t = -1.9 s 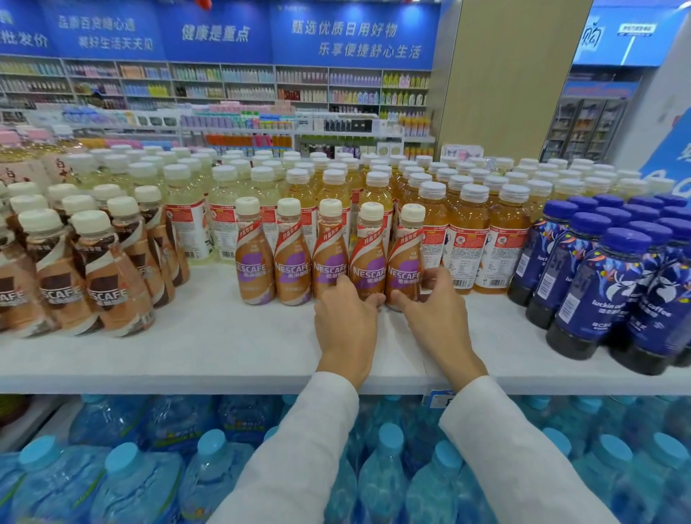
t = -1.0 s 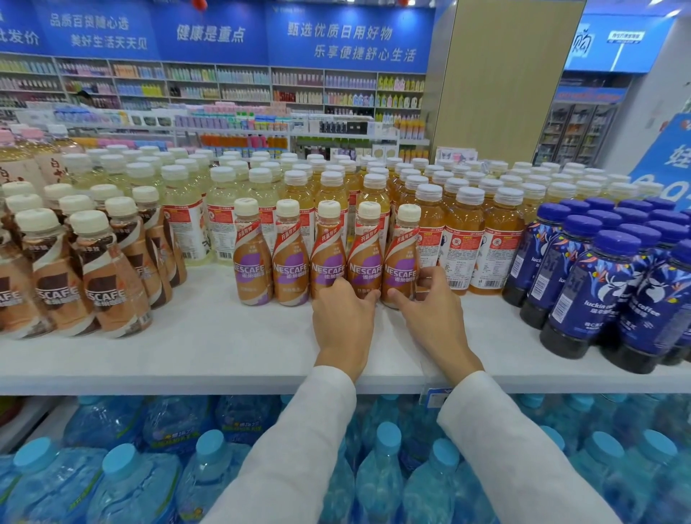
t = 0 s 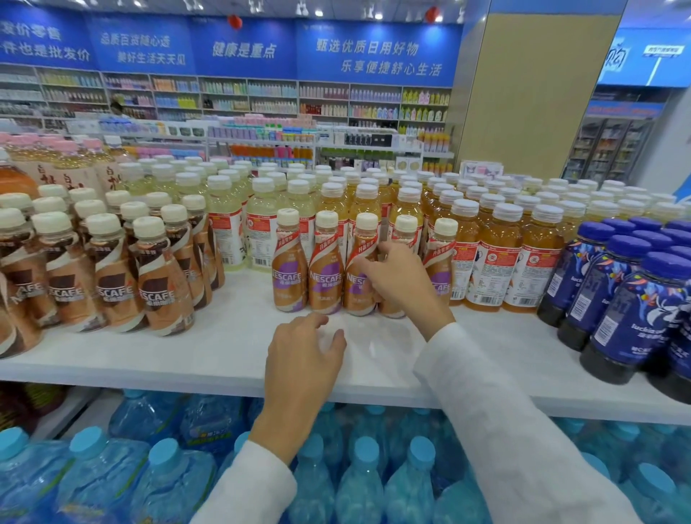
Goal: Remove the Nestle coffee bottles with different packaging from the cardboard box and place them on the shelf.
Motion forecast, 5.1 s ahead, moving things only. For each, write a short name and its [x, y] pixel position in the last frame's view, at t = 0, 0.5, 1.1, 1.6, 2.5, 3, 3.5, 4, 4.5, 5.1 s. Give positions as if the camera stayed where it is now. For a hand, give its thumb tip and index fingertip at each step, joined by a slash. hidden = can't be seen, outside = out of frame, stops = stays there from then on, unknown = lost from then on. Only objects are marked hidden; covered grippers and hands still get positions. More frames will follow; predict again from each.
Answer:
left hand: [339, 323]/[323, 309] [324, 326]/[308, 310] [295, 391]/[292, 367] outside unknown
right hand: [357, 258]/[359, 258] [355, 256]/[370, 246] [378, 360]/[385, 343] outside unknown

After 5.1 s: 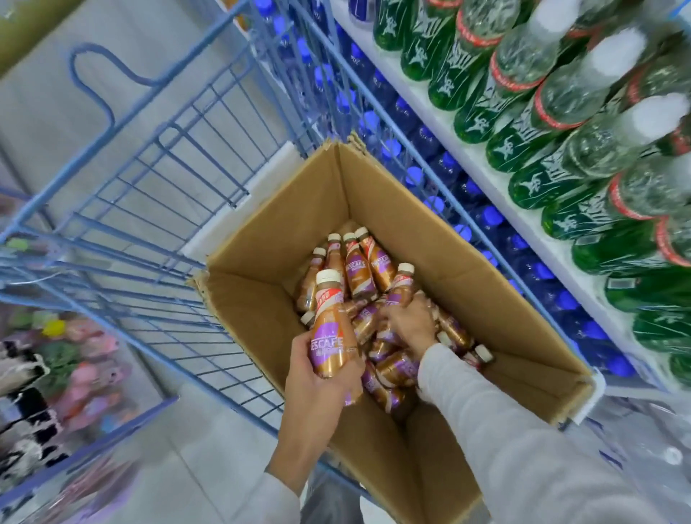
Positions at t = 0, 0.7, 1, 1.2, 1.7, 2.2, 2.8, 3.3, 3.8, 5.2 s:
purple-label Nescafe bottle: [334, 339] outside hidden hidden hidden hidden hidden hidden hidden hidden
purple-label Nescafe bottle: [397, 300] outside hidden hidden hidden hidden hidden hidden hidden hidden
right hand: [382, 306]/[410, 295] outside unknown

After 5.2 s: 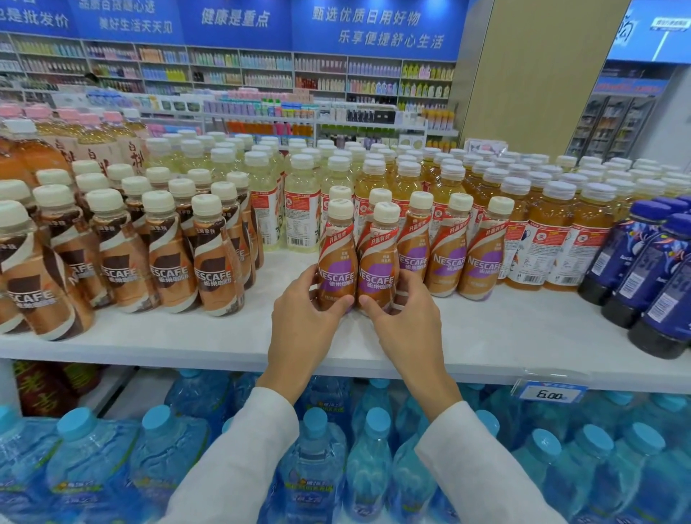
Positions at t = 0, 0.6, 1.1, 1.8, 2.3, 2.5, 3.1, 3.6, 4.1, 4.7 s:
left hand: [356, 293]/[322, 261] [309, 358]/[295, 326] outside unknown
right hand: [361, 294]/[393, 268] [393, 380]/[412, 343] outside unknown

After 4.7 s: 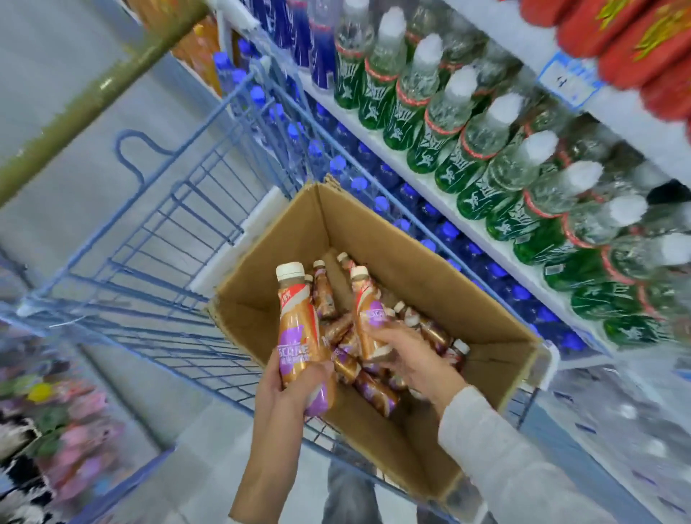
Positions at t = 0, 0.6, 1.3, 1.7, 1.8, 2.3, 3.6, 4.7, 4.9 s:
purple-label Nescafe bottle: [301, 340] outside hidden hidden hidden hidden hidden hidden hidden
purple-label Nescafe bottle: [370, 316] outside hidden hidden hidden hidden hidden hidden hidden
left hand: [334, 365]/[307, 340] outside unknown

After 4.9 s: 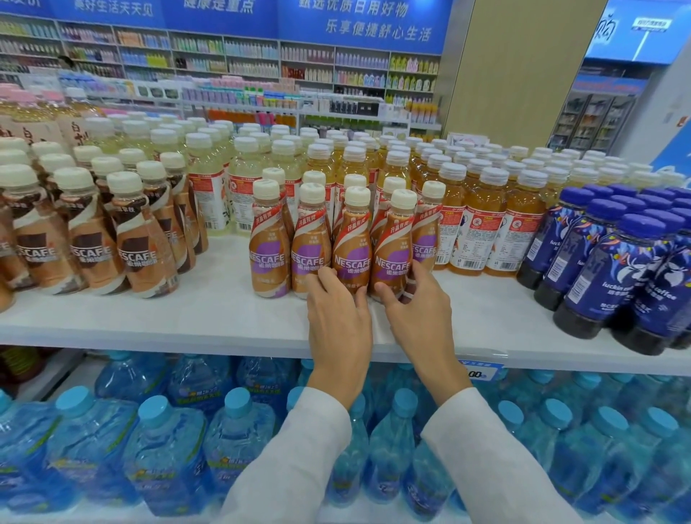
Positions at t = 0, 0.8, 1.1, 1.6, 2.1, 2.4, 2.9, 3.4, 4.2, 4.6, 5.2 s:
left hand: [363, 283]/[335, 272] [361, 287]/[330, 272] [349, 309]/[332, 293] outside unknown
right hand: [375, 280]/[401, 257] [376, 288]/[395, 266] [390, 340]/[404, 310] outside outside unknown

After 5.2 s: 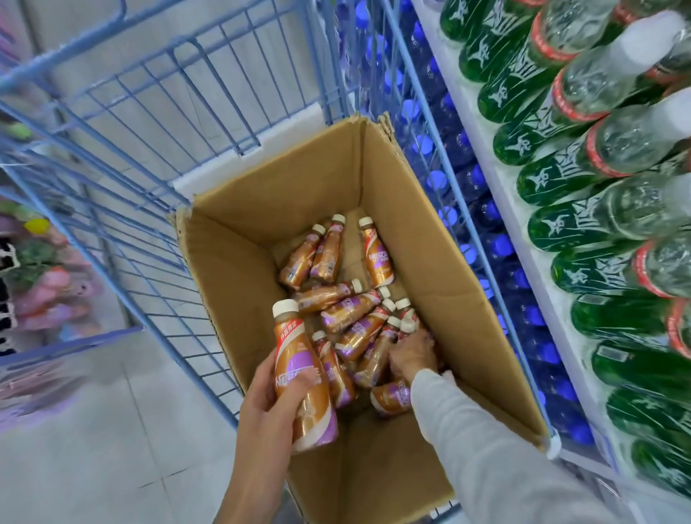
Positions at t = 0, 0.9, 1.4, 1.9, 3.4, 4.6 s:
purple-label Nescafe bottle: [302, 376] [298, 355] outside hidden hidden hidden
purple-label Nescafe bottle: [407, 344] [410, 374] hidden hidden hidden hidden
left hand: [311, 365]/[284, 342] [304, 371]/[295, 323] unknown
right hand: [391, 340]/[414, 335] [422, 379]/[438, 345] unknown

